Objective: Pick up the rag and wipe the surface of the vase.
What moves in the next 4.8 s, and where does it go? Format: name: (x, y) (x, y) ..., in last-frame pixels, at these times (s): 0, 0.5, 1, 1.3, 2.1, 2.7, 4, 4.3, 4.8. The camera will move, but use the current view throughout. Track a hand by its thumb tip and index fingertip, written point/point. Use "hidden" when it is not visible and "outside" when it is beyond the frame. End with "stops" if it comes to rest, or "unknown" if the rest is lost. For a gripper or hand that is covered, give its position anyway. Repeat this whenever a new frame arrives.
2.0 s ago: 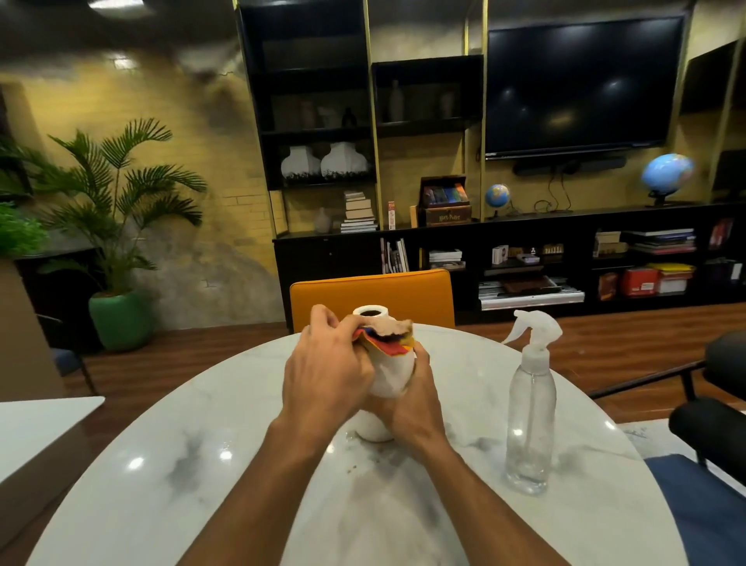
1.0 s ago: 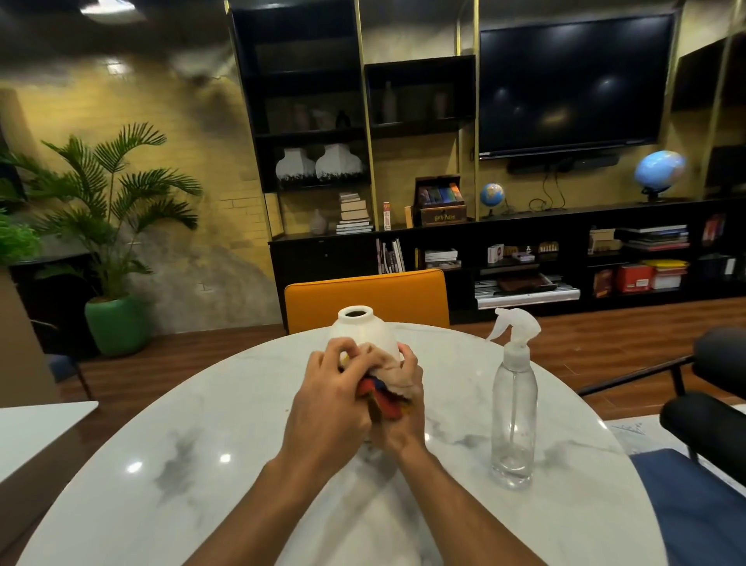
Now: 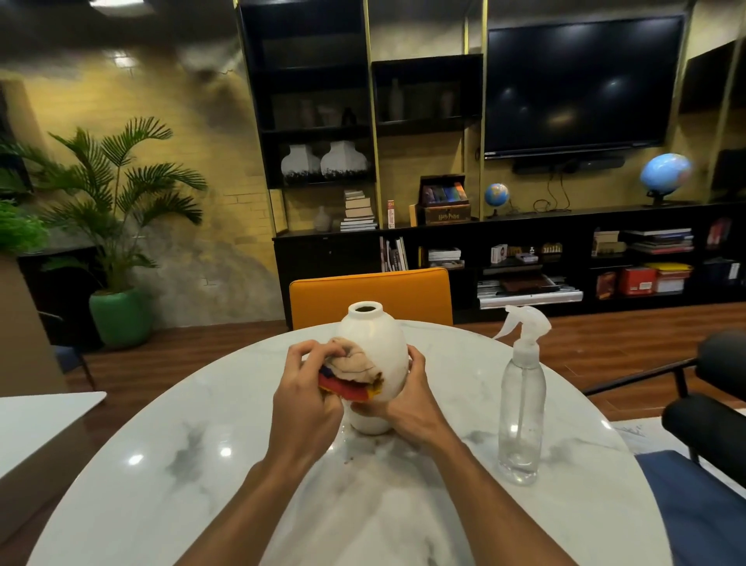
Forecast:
yellow multicolored rag: (350, 371) (368, 358) (378, 364) (345, 367) (349, 373) (371, 351) (362, 334) (373, 389) (342, 410)
left hand: (328, 384)/(341, 353) (339, 367)/(358, 336) (353, 369)/(378, 338) (321, 378)/(340, 347) (322, 382)/(345, 351) (345, 357)/(358, 328) (336, 347)/(341, 319) (352, 403)/(367, 365) (319, 421)/(338, 386)
right hand: (348, 402)/(397, 343) (345, 406)/(393, 347) (341, 400)/(401, 340) (331, 400)/(389, 348) (346, 404)/(393, 347) (349, 399)/(396, 343) (329, 391)/(387, 346) (335, 389)/(387, 349) (342, 410)/(380, 353)

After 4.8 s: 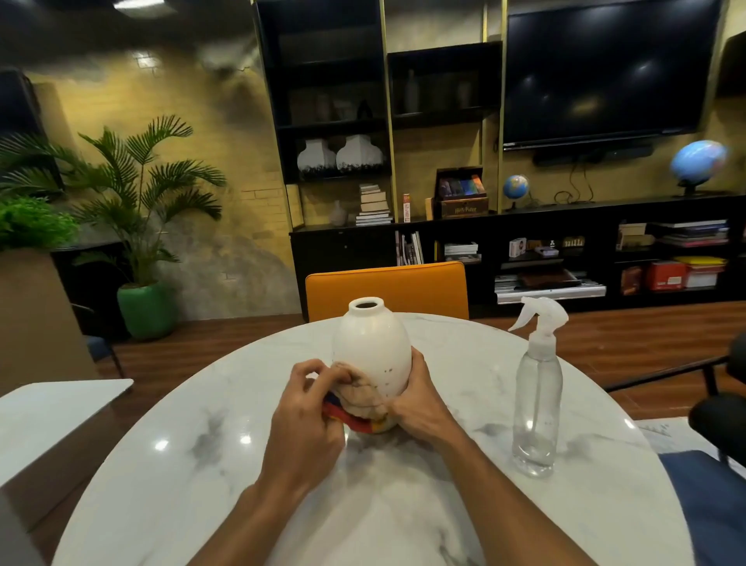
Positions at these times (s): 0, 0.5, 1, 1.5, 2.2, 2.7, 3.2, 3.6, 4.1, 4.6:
yellow multicolored rag: (356, 399) (348, 400) (340, 376) (350, 377) (328, 380) (336, 391) (333, 402) (348, 407) (343, 405) (345, 398)
left hand: (333, 410)/(352, 376) (327, 409)/(343, 380) (326, 392)/(333, 360) (336, 395)/(338, 354) (331, 367)/(321, 362) (334, 375)/(332, 373) (333, 386)/(336, 390) (345, 391)/(337, 384) (341, 389)/(339, 387) (340, 386)/(336, 384)
right hand: (355, 399)/(394, 344) (359, 412)/(396, 351) (370, 417)/(400, 356) (366, 418)/(403, 355) (371, 414)/(406, 353) (380, 384)/(406, 341) (351, 310)/(366, 305) (359, 304)/(368, 311) (372, 303)/(371, 308) (377, 289)/(373, 305)

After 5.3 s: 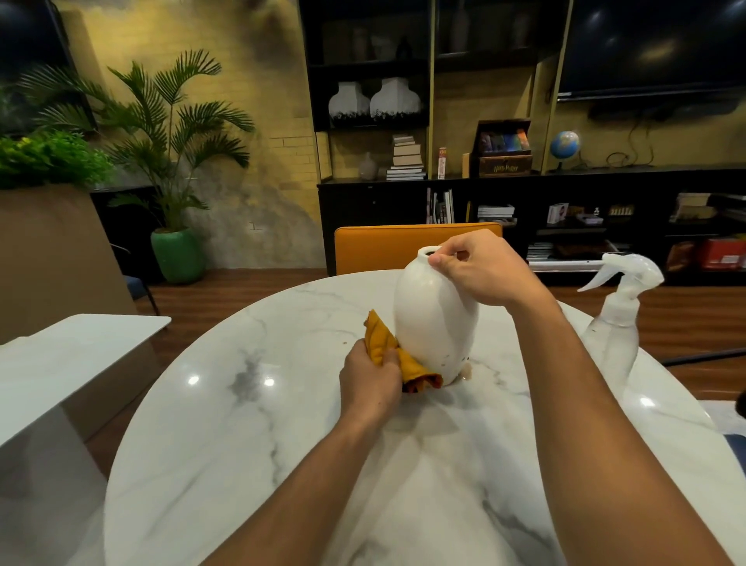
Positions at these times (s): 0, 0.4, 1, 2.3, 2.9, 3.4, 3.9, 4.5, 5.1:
yellow multicolored rag: (394, 355) (396, 357) (412, 356) (395, 356) (366, 350) (408, 375) (414, 378) (414, 350) (415, 376)
left hand: (390, 340)/(387, 340) (392, 345)/(393, 350) (410, 340)/(391, 330) (390, 351)/(400, 351) (358, 347)/(370, 348) (421, 389)/(404, 363) (426, 389)/(412, 373) (425, 352)/(414, 337) (425, 398)/(430, 380)

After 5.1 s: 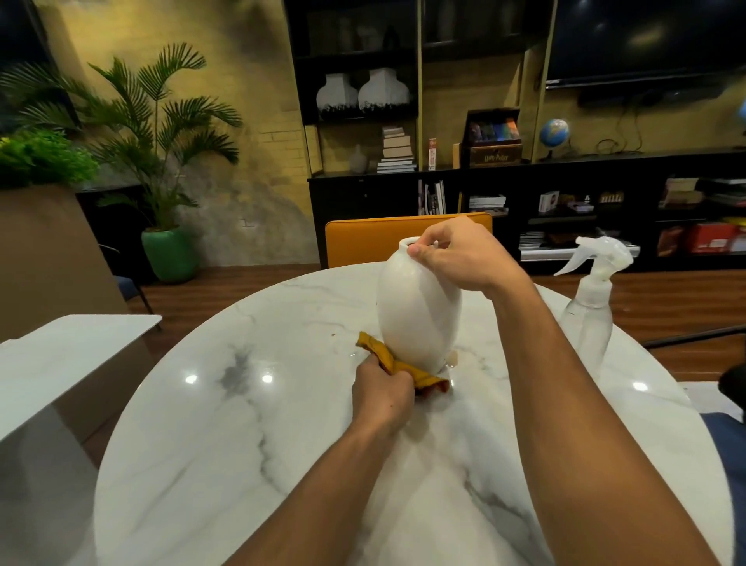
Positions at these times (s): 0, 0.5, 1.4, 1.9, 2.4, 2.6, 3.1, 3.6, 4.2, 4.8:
yellow multicolored rag: (400, 364) (402, 359) (391, 323) (411, 289) (390, 304) (417, 252) (413, 255) (375, 327) (394, 249) (382, 354)
left hand: (409, 385)/(414, 367) (409, 381)/(420, 357) (401, 323)/(382, 310) (434, 284)/(388, 264) (400, 305)/(382, 280) (419, 287)/(413, 241) (401, 284)/(405, 242) (376, 315)/(384, 307) (382, 271)/(388, 232) (383, 348)/(395, 334)
right hand: (408, 241)/(409, 250) (388, 240)/(402, 252) (413, 234)/(402, 250) (440, 190)/(405, 256) (448, 188)/(403, 255) (451, 184)/(407, 252) (452, 188)/(405, 251) (407, 234)/(400, 242) (410, 232)/(398, 242) (395, 242)/(400, 251)

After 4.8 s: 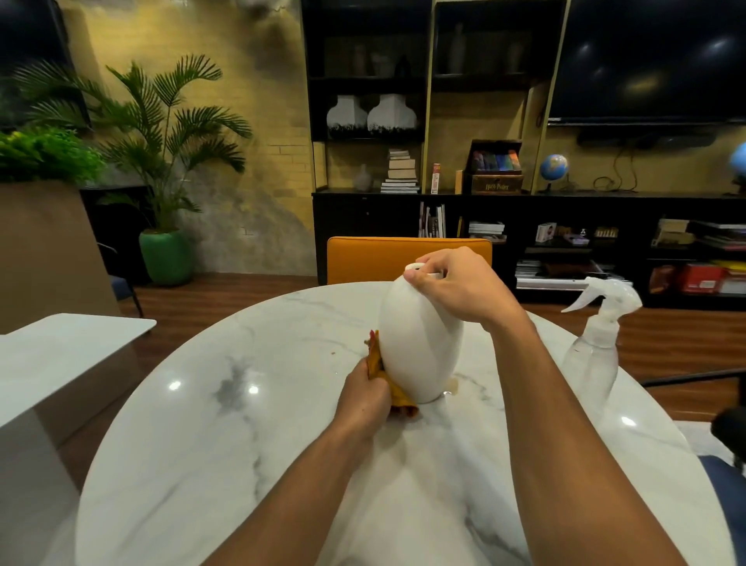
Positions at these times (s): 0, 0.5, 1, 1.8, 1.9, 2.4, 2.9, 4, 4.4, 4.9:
yellow multicolored rag: (386, 378) (385, 375) (381, 378) (385, 352) (385, 360) (409, 295) (397, 387) (394, 290) (388, 351) (400, 301)
left hand: (387, 372)/(400, 358) (382, 391)/(397, 380) (376, 384)/(393, 385) (374, 335)/(397, 338) (379, 347)/(398, 344) (431, 337)/(416, 288) (392, 383)/(411, 365) (385, 303)/(393, 276) (414, 365)/(390, 319) (423, 338)/(402, 290)
right hand: (407, 267)/(410, 276) (409, 268)/(412, 279) (432, 276)/(423, 278) (450, 232)/(420, 274) (427, 250)/(418, 277) (416, 264)/(419, 286) (432, 265)/(418, 279) (436, 265)/(420, 278) (419, 262)/(415, 289) (419, 245)/(438, 298)

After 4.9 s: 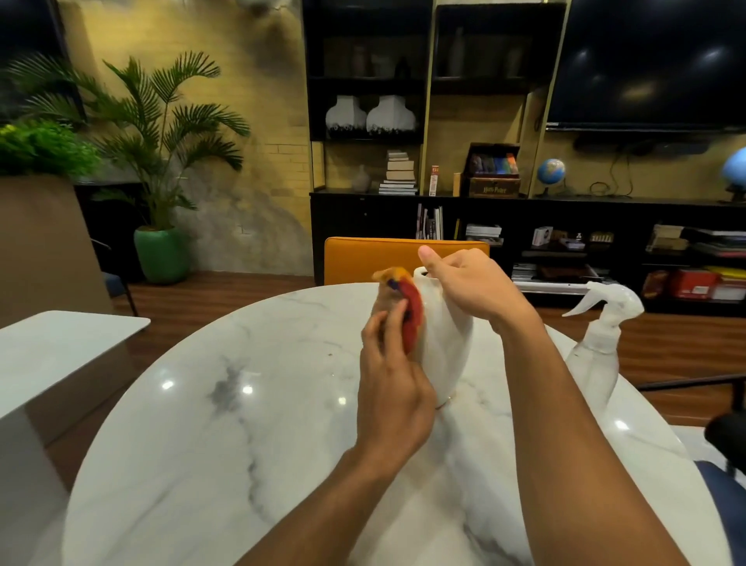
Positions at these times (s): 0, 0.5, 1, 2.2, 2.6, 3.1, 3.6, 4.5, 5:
yellow multicolored rag: (400, 303) (366, 366) (376, 387) (342, 351) (368, 375) (427, 291) (400, 287) (441, 416) (466, 398)
left hand: (422, 341)/(402, 292) (359, 372)/(377, 364) (373, 389)/(391, 395) (340, 352)/(345, 340) (364, 364)/(369, 367) (427, 328)/(424, 284) (392, 319)/(398, 277) (426, 426)/(439, 420) (462, 430)/(463, 401)
right hand: (420, 247)/(438, 301) (419, 271)/(423, 285) (443, 281)/(428, 284) (430, 275)/(423, 291) (440, 275)/(425, 282) (449, 234)/(428, 284) (461, 229)/(427, 287) (426, 266)/(422, 280) (429, 274)/(426, 286)

